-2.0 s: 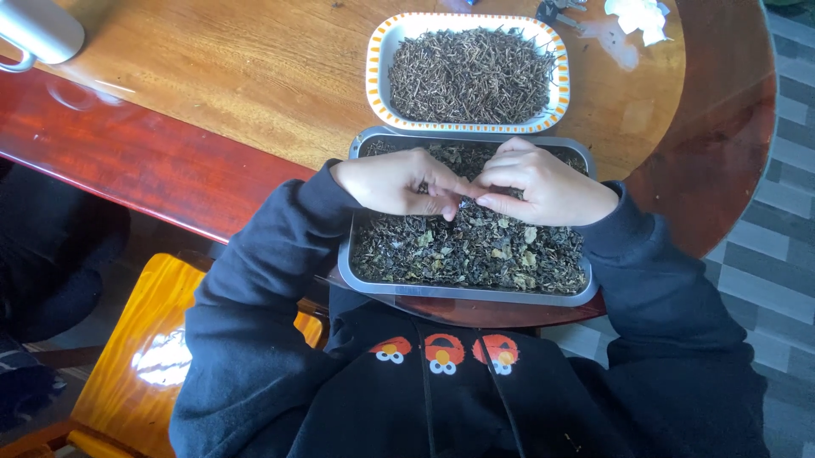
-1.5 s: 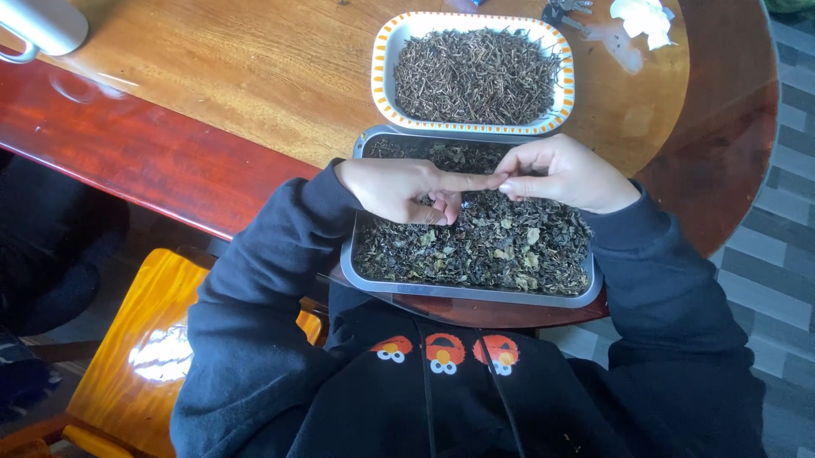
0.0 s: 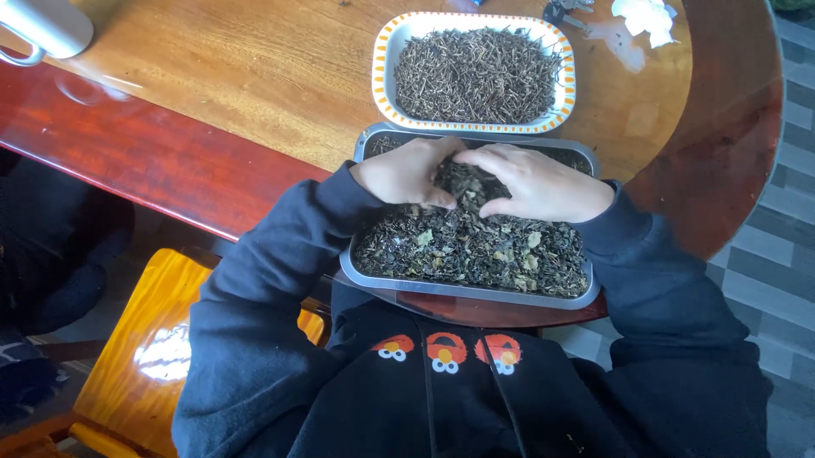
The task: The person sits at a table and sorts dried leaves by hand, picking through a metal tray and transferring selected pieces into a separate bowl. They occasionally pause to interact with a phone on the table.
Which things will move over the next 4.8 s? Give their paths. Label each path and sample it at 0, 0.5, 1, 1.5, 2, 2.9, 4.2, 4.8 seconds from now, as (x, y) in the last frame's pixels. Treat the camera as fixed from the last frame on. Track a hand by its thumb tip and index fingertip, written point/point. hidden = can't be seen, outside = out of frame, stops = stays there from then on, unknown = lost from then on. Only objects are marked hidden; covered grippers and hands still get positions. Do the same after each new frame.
left hand: (456, 206)/(465, 162) (420, 192)/(437, 182) (426, 205)/(429, 200) (444, 228)/(458, 209) (445, 201)/(468, 188) (453, 175)/(458, 174) (500, 221)/(507, 226) (492, 215)/(486, 220)
right hand: (478, 216)/(458, 156) (502, 223)/(503, 220) (481, 238)/(471, 229) (498, 218)/(502, 216) (501, 202)/(504, 204) (498, 201)/(505, 204) (502, 197)/(504, 195) (502, 195)/(502, 199)

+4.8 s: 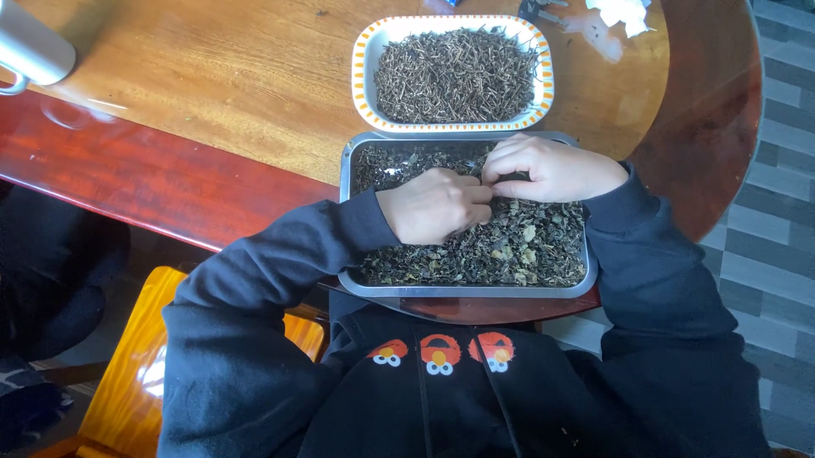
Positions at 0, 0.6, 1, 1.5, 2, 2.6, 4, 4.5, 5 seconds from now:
left hand: (479, 213)/(473, 218) (461, 218)/(469, 218) (427, 105)/(440, 103) (382, 240)/(392, 208) (397, 230)/(421, 209) (474, 182)/(470, 169) (449, 179)/(458, 183) (437, 160)/(448, 157) (436, 159)/(450, 154)
right hand: (487, 192)/(488, 196) (486, 195)/(488, 197) (488, 195)/(485, 198) (487, 196)/(489, 198) (490, 193)/(492, 198) (499, 184)/(499, 194) (491, 170)/(490, 173) (481, 168)/(479, 170) (470, 173)/(467, 167)

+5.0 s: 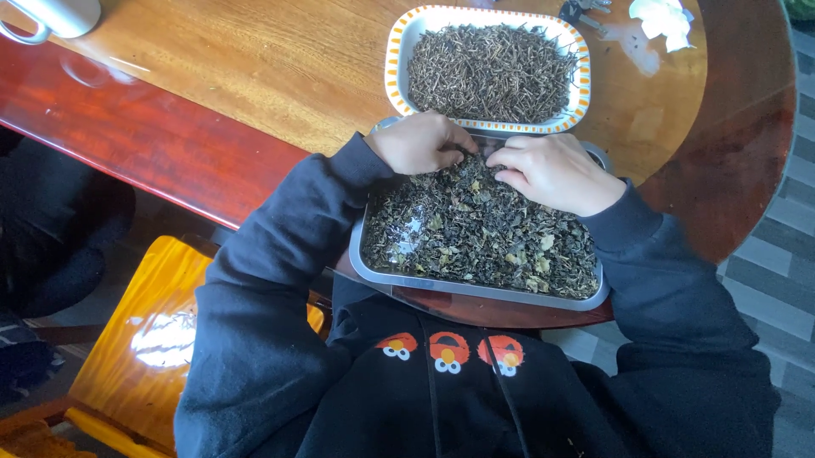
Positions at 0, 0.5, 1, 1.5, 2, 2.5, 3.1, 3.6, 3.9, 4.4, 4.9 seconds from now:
left hand: (464, 155)/(478, 151) (455, 161)/(463, 162) (443, 177)/(446, 177) (431, 204)/(438, 173) (443, 161)/(460, 155) (452, 186)/(460, 184) (470, 159)/(460, 168) (450, 96)/(449, 58) (454, 190)/(456, 185) (456, 181)/(458, 184) (465, 151)/(464, 141)
right hand: (499, 172)/(495, 166) (503, 172)/(504, 175) (506, 160)/(510, 165) (507, 164)/(512, 168) stops

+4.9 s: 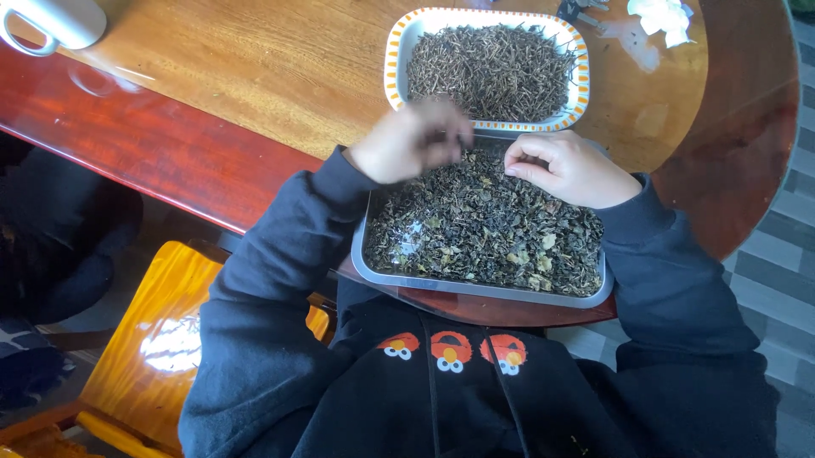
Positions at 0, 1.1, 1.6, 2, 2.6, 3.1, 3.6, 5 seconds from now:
left hand: (464, 151)/(463, 141) (458, 192)/(460, 192) (456, 189)/(458, 190) (455, 189)/(462, 187) (464, 219)/(460, 213) (461, 211)/(458, 213) (461, 191)/(461, 188) (382, 186)/(364, 152)
right hand: (510, 167)/(514, 170) (509, 167)/(513, 170) (510, 170)/(512, 172) (510, 169)/(513, 172) (510, 171)/(514, 173) (510, 171)/(514, 172) (513, 166)/(516, 169) (574, 94)/(576, 100)

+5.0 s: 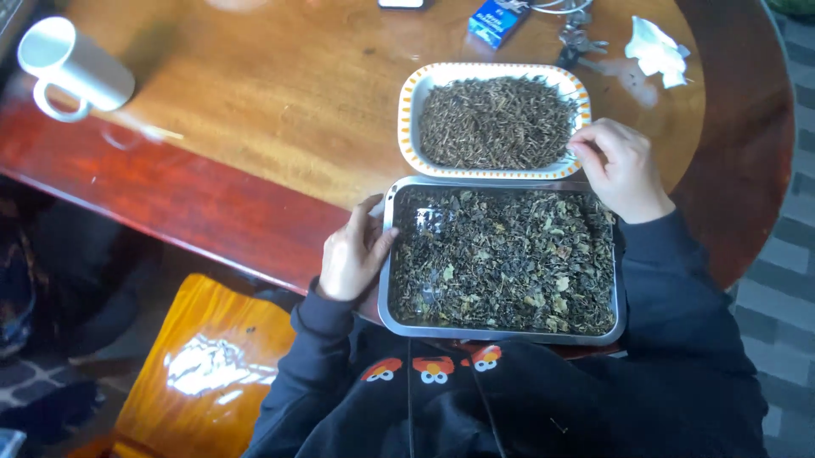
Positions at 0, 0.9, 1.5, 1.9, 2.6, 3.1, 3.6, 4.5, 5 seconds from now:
thin dried tea stem: (569, 145) (587, 124) (599, 134) (617, 125) (662, 106) (671, 106) (646, 122) hidden hidden
left hand: (396, 232)/(377, 198) (388, 227)/(373, 196) (357, 205)/(359, 189) (351, 199)/(354, 192) (371, 213)/(367, 206) (377, 218)/(364, 189) (379, 218)/(372, 220) (389, 223)/(378, 223) (391, 227)/(378, 225)
right hand: (574, 141)/(576, 147) (592, 123)/(593, 128) (610, 129)/(605, 135) (628, 122)/(625, 124) (676, 104)/(674, 104) (685, 110)/(679, 112) (662, 123)/(659, 126) (491, 224)/(486, 231) (496, 229)/(497, 233)

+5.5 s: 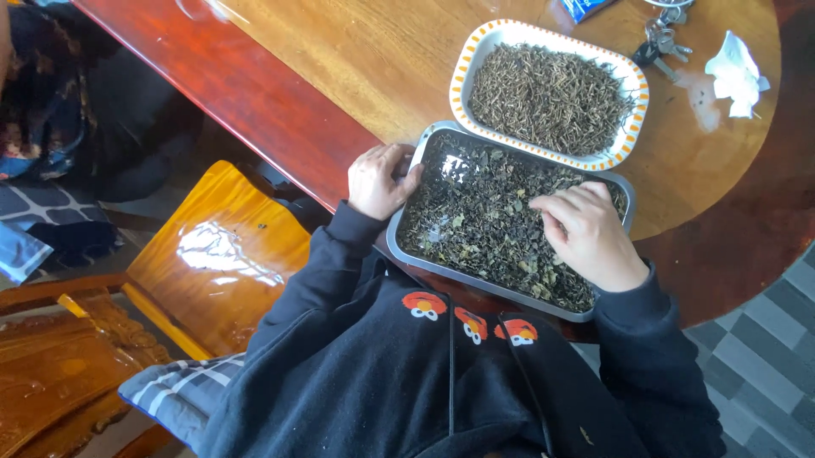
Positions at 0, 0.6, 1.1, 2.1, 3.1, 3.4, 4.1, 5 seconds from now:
left hand: (421, 169)/(413, 156) (465, 262)/(484, 261) (444, 403)/(484, 401) (427, 268)/(453, 197) (460, 242)/(481, 200) (482, 211)/(503, 177) (443, 217)/(450, 216) (444, 235)/(444, 234)
right hand: (546, 212)/(535, 209) (557, 199)/(545, 200) (547, 205)/(546, 206) (523, 274)/(498, 226) (493, 256)/(486, 209) (518, 217)/(509, 184) (499, 260)/(498, 266) (507, 260)/(507, 263)

